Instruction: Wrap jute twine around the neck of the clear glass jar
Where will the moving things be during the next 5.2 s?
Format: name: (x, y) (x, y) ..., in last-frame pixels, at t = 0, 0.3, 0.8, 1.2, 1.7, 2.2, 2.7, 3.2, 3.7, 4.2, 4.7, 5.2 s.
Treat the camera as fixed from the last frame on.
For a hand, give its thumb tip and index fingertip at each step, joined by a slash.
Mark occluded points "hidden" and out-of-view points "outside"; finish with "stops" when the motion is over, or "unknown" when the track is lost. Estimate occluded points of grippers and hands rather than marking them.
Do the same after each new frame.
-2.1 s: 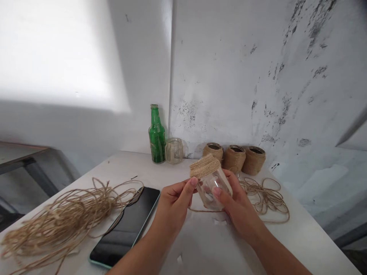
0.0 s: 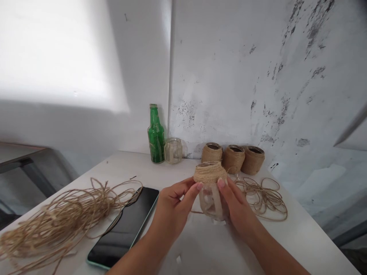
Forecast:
left hand: (203, 183)/(187, 210) (204, 187)/(189, 212) (203, 184)/(189, 210) (203, 184)/(188, 211) (203, 186)/(188, 211) (199, 183)/(192, 203) (202, 183)/(192, 208) (204, 184)/(192, 210) (204, 187)/(189, 211) (201, 184)/(193, 207) (203, 186)/(195, 211) (202, 186)/(192, 210)
right hand: (220, 176)/(208, 172) (217, 180)/(209, 172) (225, 176)/(208, 176) (225, 177)/(209, 174) (209, 186)/(208, 176) (215, 182)/(208, 177) (218, 182)/(209, 173) (217, 179)/(208, 176) (213, 181)/(210, 175) (221, 177)/(208, 179) (216, 181)/(209, 173) (214, 180)/(208, 175)

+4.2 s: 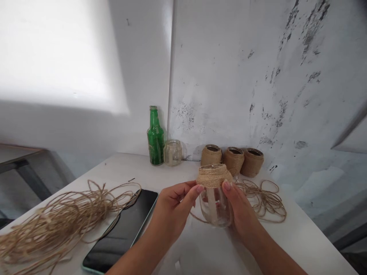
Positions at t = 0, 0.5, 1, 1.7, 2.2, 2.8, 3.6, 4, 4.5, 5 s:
left hand: (201, 185)/(193, 209) (204, 188)/(195, 213) (202, 188)/(192, 212) (203, 187)/(192, 212) (204, 189)/(194, 216) (205, 189)/(194, 214) (208, 190)/(212, 206) (207, 190)/(208, 208) (206, 192)/(200, 212) (205, 189)/(202, 207)
right hand: (222, 178)/(208, 181) (216, 183)/(209, 175) (214, 181)/(208, 177) (221, 180)/(210, 179) (213, 185)/(208, 176) (217, 181)/(212, 176) (213, 185)/(209, 176) (212, 187)/(208, 177) (215, 186)/(213, 173) (221, 184)/(214, 174)

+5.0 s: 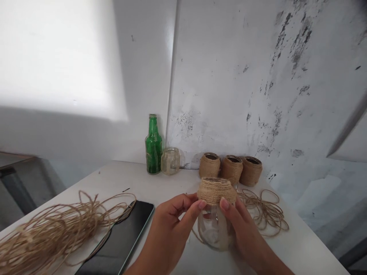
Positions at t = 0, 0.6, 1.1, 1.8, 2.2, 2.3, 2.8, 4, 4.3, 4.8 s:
clear glass jar with twine-wrapped neck: (217, 212) (211, 210) (212, 212) (217, 211) (217, 214) (217, 213) (212, 211) (214, 210) (210, 210) (214, 209)
left hand: (204, 200)/(201, 221) (201, 200)/(194, 222) (200, 202)/(194, 223) (203, 199)/(194, 220) (203, 200)/(192, 225) (202, 199)/(192, 224) (201, 199)/(189, 226) (202, 198)/(191, 230) (200, 197)/(192, 223) (201, 197)/(198, 215)
right hand: (220, 195)/(213, 184) (213, 198)/(206, 188) (213, 197)/(208, 190) (218, 194)/(211, 185) (222, 192)/(213, 190) (221, 192)/(212, 190) (219, 190)/(206, 191) (225, 189)/(211, 181) (214, 195)/(205, 189) (214, 198)/(207, 191)

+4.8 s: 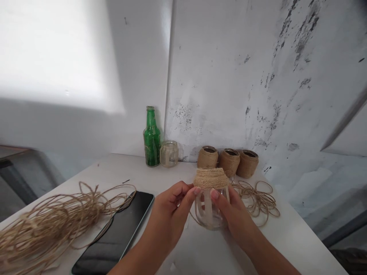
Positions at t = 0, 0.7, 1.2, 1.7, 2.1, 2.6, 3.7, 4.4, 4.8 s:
clear glass jar with twine-wrapped neck: (211, 198) (209, 194) (211, 194) (214, 194) (212, 193) (210, 186) (211, 185) (207, 182) (208, 183)
left hand: (198, 187)/(196, 203) (194, 187)/(194, 201) (195, 187)/(194, 199) (195, 185)/(193, 199) (196, 184)/(189, 208) (195, 184)/(194, 202) stops
right hand: (211, 188)/(205, 182) (213, 186)/(205, 174) (211, 190)/(209, 174) (221, 186)/(208, 174) (221, 181)/(205, 182) (208, 193)/(211, 179) (206, 198)/(214, 176) (208, 191)/(214, 171) (200, 200)/(214, 172)

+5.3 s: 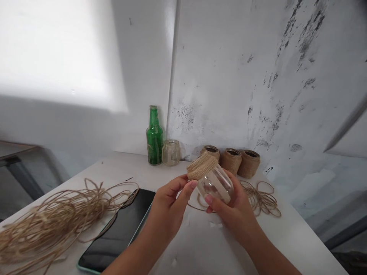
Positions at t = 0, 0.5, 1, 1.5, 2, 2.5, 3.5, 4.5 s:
right hand: (205, 194)/(214, 170) (203, 198)/(216, 172) (203, 200)/(215, 172) (209, 195)/(212, 175) (198, 204)/(213, 172) (203, 195)/(212, 175) (207, 192)/(213, 175) (217, 186)/(212, 174)

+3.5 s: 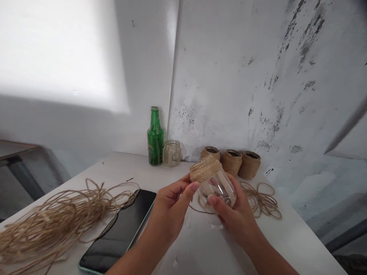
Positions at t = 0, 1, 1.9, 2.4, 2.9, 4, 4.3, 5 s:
left hand: (201, 183)/(199, 203) (200, 182)/(191, 202) (198, 182)/(191, 200) (200, 182)/(190, 199) (201, 181)/(200, 197) (201, 182)/(198, 201) (200, 182)/(195, 204) (201, 181)/(198, 200)
right hand: (208, 193)/(214, 177) (218, 187)/(212, 175) (204, 193)/(213, 177) (206, 189)/(213, 180) (213, 186)/(212, 178) (205, 194)/(214, 175) (207, 194)/(214, 177) (201, 198)/(214, 175)

